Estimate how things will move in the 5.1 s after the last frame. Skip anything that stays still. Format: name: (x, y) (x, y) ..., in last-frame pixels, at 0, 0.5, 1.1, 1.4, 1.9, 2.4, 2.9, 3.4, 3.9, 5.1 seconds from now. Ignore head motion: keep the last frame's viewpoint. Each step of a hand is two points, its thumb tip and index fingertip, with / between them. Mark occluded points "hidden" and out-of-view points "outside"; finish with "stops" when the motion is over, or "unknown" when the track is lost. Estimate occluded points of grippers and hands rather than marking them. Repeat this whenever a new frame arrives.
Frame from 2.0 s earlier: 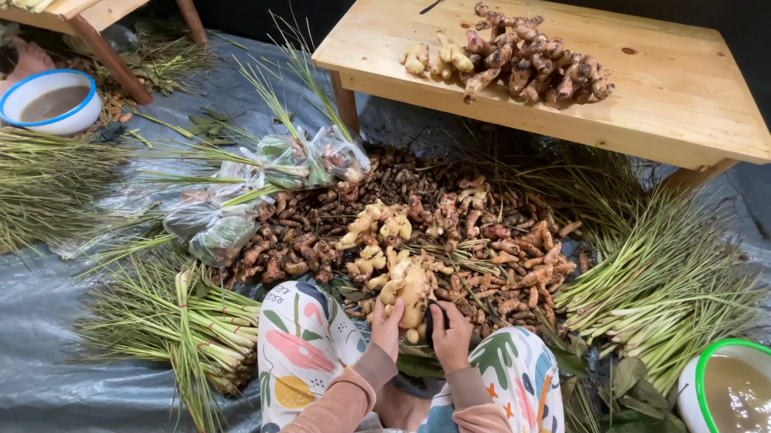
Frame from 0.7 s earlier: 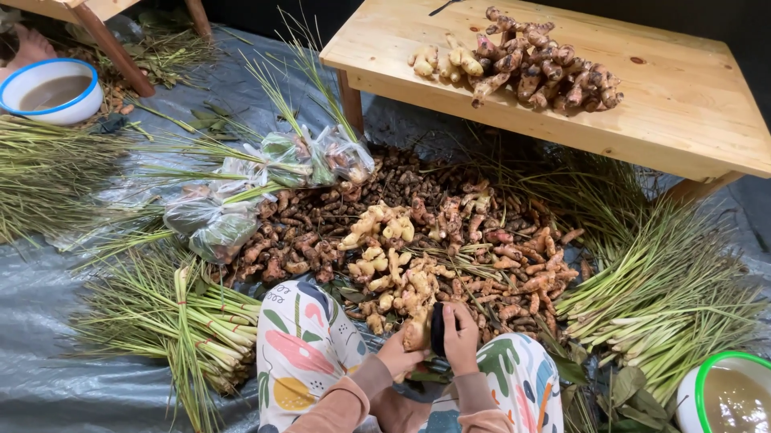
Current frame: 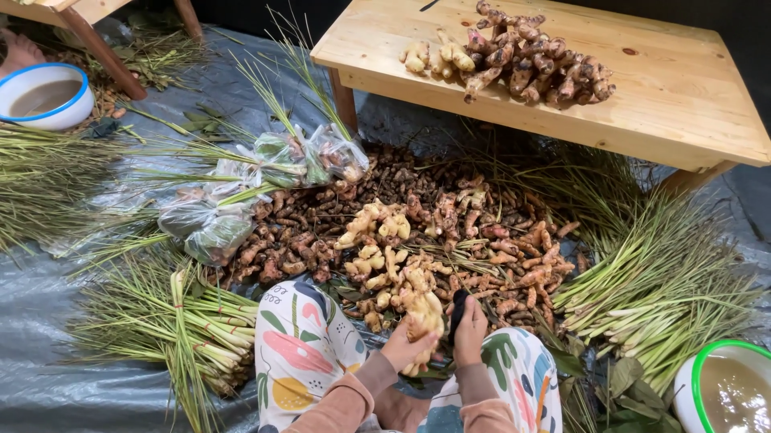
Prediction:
knobby pale ginger root: (423, 325) (410, 319) (400, 303) (400, 306) (403, 296) (402, 299) (410, 306) (408, 303) (400, 298) (397, 307)
black scrubbing pad: (458, 313) (435, 316) (425, 316) (428, 326) (433, 327) (430, 334) (439, 350) (440, 350) (421, 325) (442, 324)
left hand: (433, 338)/(428, 324) (422, 325)/(418, 332) (407, 311)/(405, 311) (406, 314)/(403, 310) (401, 307)/(399, 307) (398, 309)/(398, 310) (408, 311)/(409, 308) (403, 307)/(401, 306) (395, 306)/(396, 306) (388, 303)/(398, 310)
right hand: (473, 300)/(453, 304) (430, 311)/(429, 303) (419, 315)/(425, 292) (424, 312)/(423, 308) (441, 307)/(433, 300) (434, 307)/(426, 314) (449, 303)/(422, 315) (444, 305)/(422, 319) (414, 319)/(419, 309) (446, 310)/(447, 303)

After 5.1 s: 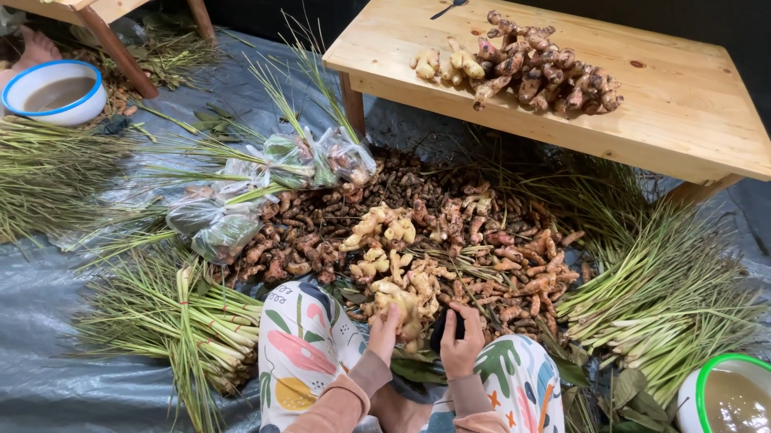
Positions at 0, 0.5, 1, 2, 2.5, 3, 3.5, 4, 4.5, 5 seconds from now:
knobby pale ginger root: (400, 309) (421, 338) (421, 335) (424, 354) (425, 351) (428, 343) (414, 333) (421, 339) stops
black scrubbing pad: (446, 327) (442, 331) (448, 330) (447, 331) (451, 334) (461, 332) (442, 331) (459, 332) (445, 338) (462, 331)
left hand: (391, 306)/(401, 313) (419, 321)/(428, 339) (432, 350)/(432, 332) (427, 374)/(432, 357) (433, 345)/(430, 348) (425, 336)/(425, 332) (419, 327)/(405, 319) (426, 340)/(417, 319) (427, 349)/(423, 319) (427, 344)/(425, 318)
right hand: (450, 314)/(451, 306) (442, 310)/(437, 303) (456, 310)/(453, 306) (450, 310)/(449, 303) (456, 307)/(452, 317) (473, 306)/(460, 314) (439, 311)/(441, 303) (468, 308)/(468, 306) (446, 314)/(441, 312) (474, 308)/(473, 305)

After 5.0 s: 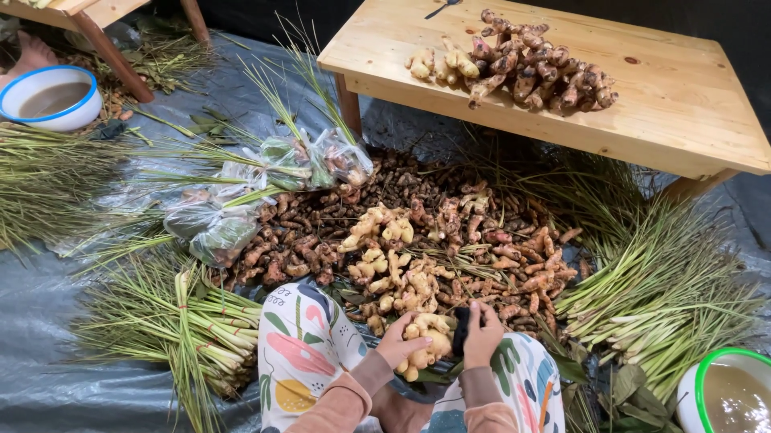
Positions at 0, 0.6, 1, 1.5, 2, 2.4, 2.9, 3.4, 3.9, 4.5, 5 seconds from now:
knobby pale ginger root: (425, 339) (408, 332) (416, 332) (415, 326) (421, 326) (410, 311) (409, 307) (418, 318) (423, 323) (421, 331) (412, 317)
black scrubbing pad: (463, 330) (433, 318) (442, 317) (437, 317) (452, 312) (441, 314) (429, 317) (441, 310) (455, 309) (447, 309) (436, 321)
left hand: (427, 343)/(426, 317) (415, 332)/(410, 310) (417, 331)/(412, 311) (411, 322)/(403, 308) (411, 323)/(412, 308) (402, 318)/(392, 302) (406, 321)/(393, 301) (417, 329)/(406, 303) (418, 331)/(408, 305) (419, 338)/(415, 312) (408, 326)/(400, 305)
right hand: (474, 306)/(473, 303) (421, 319)/(427, 303) (439, 310)/(436, 309) (431, 316)/(434, 301) (450, 310)/(451, 301) (437, 313)/(437, 299) (425, 318)/(423, 322) (439, 311)/(436, 300) (452, 308)/(450, 302) (444, 308)/(444, 300) (443, 309)/(437, 321)

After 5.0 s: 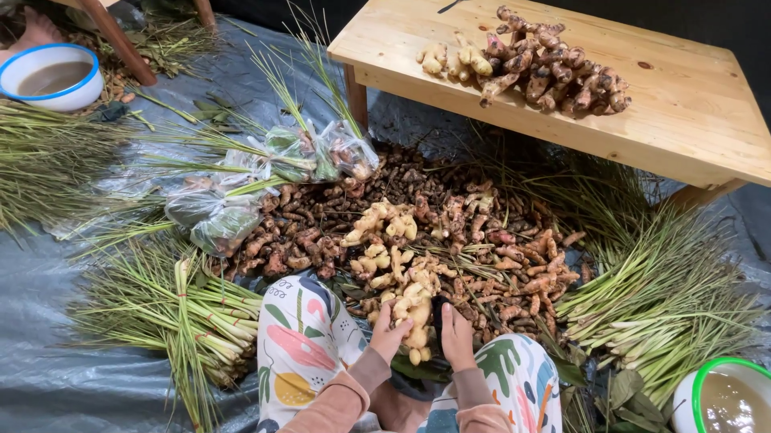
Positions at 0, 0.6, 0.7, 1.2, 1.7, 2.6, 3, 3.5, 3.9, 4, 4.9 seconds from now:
knobby pale ginger root: (414, 314) (417, 311) (415, 309) (421, 303) (410, 308) (416, 321) (414, 331) (409, 310) (411, 308) (405, 300) (406, 302)
left hand: (411, 323)/(402, 302) (411, 321)/(404, 299) (411, 320)/(401, 298) (414, 312)/(405, 285) (422, 317)/(413, 306) (430, 334)/(431, 312) (427, 332)/(415, 314) (416, 317)/(414, 297) (412, 312)/(409, 299) (408, 304)/(404, 289) (403, 304)/(392, 295)
right hand: (447, 308)/(440, 319) (452, 307)/(443, 315) (435, 314)/(430, 320) (438, 313)/(436, 313) (440, 327)/(428, 308) (435, 315)/(436, 295) (443, 311)/(441, 308) (427, 313)/(426, 293) (460, 304)/(446, 297) (462, 304)/(453, 285) (461, 305)/(452, 292)

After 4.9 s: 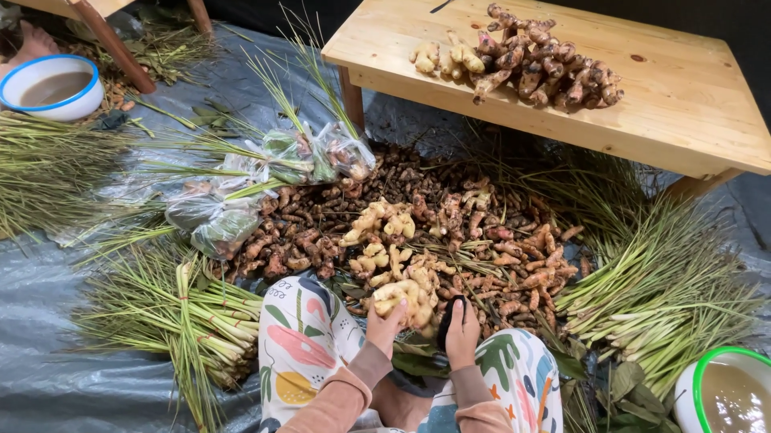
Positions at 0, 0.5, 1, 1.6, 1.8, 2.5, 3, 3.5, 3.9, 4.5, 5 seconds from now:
knobby pale ginger root: (405, 302) (401, 298) (405, 298) (401, 301) (403, 302) (407, 300) (408, 312) (410, 323) (410, 326) stops
black scrubbing pad: (451, 319) (430, 321) (452, 318) (436, 320) (441, 323) (443, 324) (439, 323) (441, 322) (432, 325) (445, 324) (440, 322)
left hand: (402, 304)/(391, 295) (399, 306)/(385, 295) (401, 306)/(390, 294) (397, 303)/(371, 302) (398, 303)/(386, 296) (400, 304)/(389, 293) (402, 308)/(399, 304) (406, 310)/(405, 307) (409, 315)/(411, 309) (414, 318)/(413, 305) (416, 320)/(418, 311)
right hand: (459, 304)/(450, 291) (428, 310)/(428, 293) (461, 303)/(457, 296) (435, 311)/(434, 297) (446, 309)/(441, 300) (449, 307)/(441, 316) (437, 312)/(433, 295) (439, 309)/(435, 310) (431, 312)/(428, 306) (449, 305)/(442, 307) (434, 311)/(436, 293)

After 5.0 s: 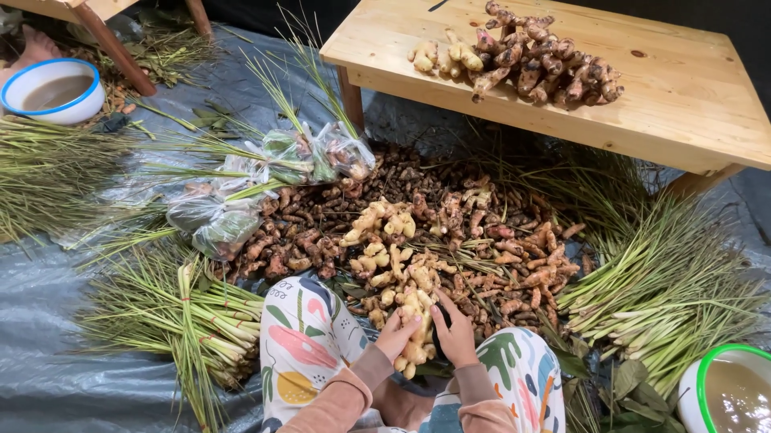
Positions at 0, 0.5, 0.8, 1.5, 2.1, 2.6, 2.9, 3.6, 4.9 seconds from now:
knobby pale ginger root: (416, 327) (421, 336) (418, 346) (434, 322) (427, 312) (416, 316) (416, 321) (417, 331) (410, 314)
black scrubbing pad: (440, 321) (445, 325) (443, 319) (464, 322) (470, 321) (450, 318) (455, 315) (448, 315) (444, 325)
left hand: (416, 320)/(418, 311) (423, 326)/(427, 322) (418, 321)/(424, 331) (421, 319)/(435, 322) (421, 319)/(420, 324) (421, 322)/(420, 313) (423, 329)/(417, 319) (425, 340)/(420, 337) (410, 315)/(410, 310)
right hand: (434, 310)/(436, 292) (450, 305)/(436, 299) (431, 315)/(430, 309) (470, 304)/(463, 299) (482, 303)/(469, 301) (443, 306)/(445, 301) (452, 303)/(452, 305) (440, 307)/(445, 305) (438, 307)/(436, 318)

